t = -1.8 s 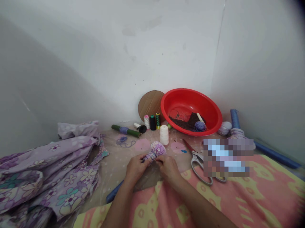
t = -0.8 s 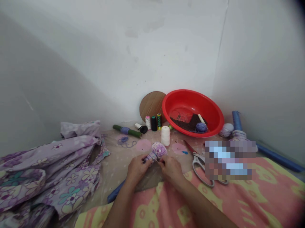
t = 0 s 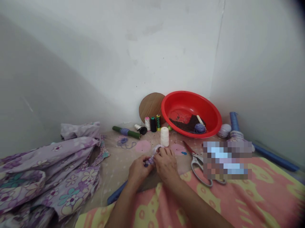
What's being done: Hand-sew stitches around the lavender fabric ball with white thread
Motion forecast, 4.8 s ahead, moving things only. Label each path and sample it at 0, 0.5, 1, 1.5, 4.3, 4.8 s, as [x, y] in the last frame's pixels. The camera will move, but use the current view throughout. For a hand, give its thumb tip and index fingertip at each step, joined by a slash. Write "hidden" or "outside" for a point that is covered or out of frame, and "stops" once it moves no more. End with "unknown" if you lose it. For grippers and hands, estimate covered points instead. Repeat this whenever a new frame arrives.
right hand: [155, 158]/[155, 159] [154, 155]/[153, 157] [155, 151]/[153, 153] [165, 146]/[164, 150] [159, 163]/[154, 165] [158, 163]/[154, 164]

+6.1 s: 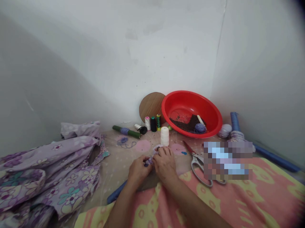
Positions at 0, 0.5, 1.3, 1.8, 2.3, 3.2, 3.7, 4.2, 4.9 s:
right hand: [154, 158]/[154, 159] [154, 154]/[153, 156] [163, 147]/[163, 151] [162, 155]/[159, 158] [159, 161]/[156, 162] [159, 162]/[154, 161] [158, 162]/[154, 162] [157, 161]/[155, 162] [159, 162]/[157, 164]

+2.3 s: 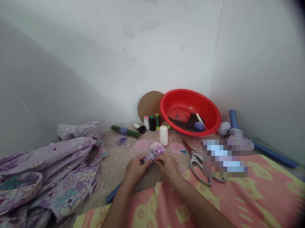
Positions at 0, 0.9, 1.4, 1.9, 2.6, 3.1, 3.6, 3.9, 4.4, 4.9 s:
lavender fabric ball on blue stick: [153, 153] [153, 153] [153, 153] [153, 153] [153, 153] [154, 154] [153, 156] [150, 159] [149, 162] [153, 159]
right hand: [158, 161]/[155, 162] [158, 162]/[153, 161] [157, 162]/[154, 162] [156, 160]/[154, 162] [158, 161]/[156, 163] [157, 161]/[156, 162] [157, 161]/[155, 159] [154, 159]/[154, 159] [152, 156]/[152, 157] [156, 148]/[154, 151]

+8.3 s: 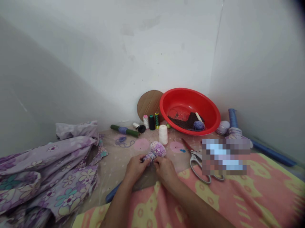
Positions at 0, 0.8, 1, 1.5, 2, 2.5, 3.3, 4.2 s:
lavender fabric ball on blue stick: [153, 153] [153, 153] [153, 152] [153, 153] [154, 152] [153, 154] [150, 159] [154, 155]
right hand: [157, 163]/[154, 165] [156, 162]/[155, 163] [156, 163]/[155, 164] [156, 162]/[154, 164] [156, 162]/[153, 160] [158, 157]/[156, 155] [155, 150]/[153, 150] [162, 143]/[161, 149]

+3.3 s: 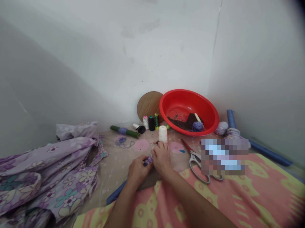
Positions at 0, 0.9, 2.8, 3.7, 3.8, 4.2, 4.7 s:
lavender fabric ball on blue stick: [150, 160] [154, 156] [154, 153] stops
right hand: [155, 150]/[153, 150] [162, 143]/[161, 149] [159, 163]/[154, 164] [158, 161]/[155, 164] stops

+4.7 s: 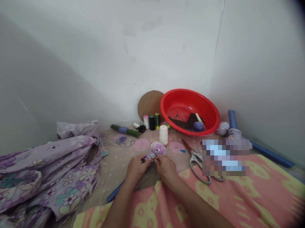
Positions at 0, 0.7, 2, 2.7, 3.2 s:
lavender fabric ball on blue stick: [154, 153] [154, 153] [149, 161] stops
left hand: [150, 158]/[150, 158] [150, 159]/[151, 159] [152, 163]/[151, 159] stops
right hand: [157, 160]/[156, 162] [157, 161]/[155, 159] [154, 156]/[153, 155] [154, 153]/[152, 152] [154, 151]/[153, 151]

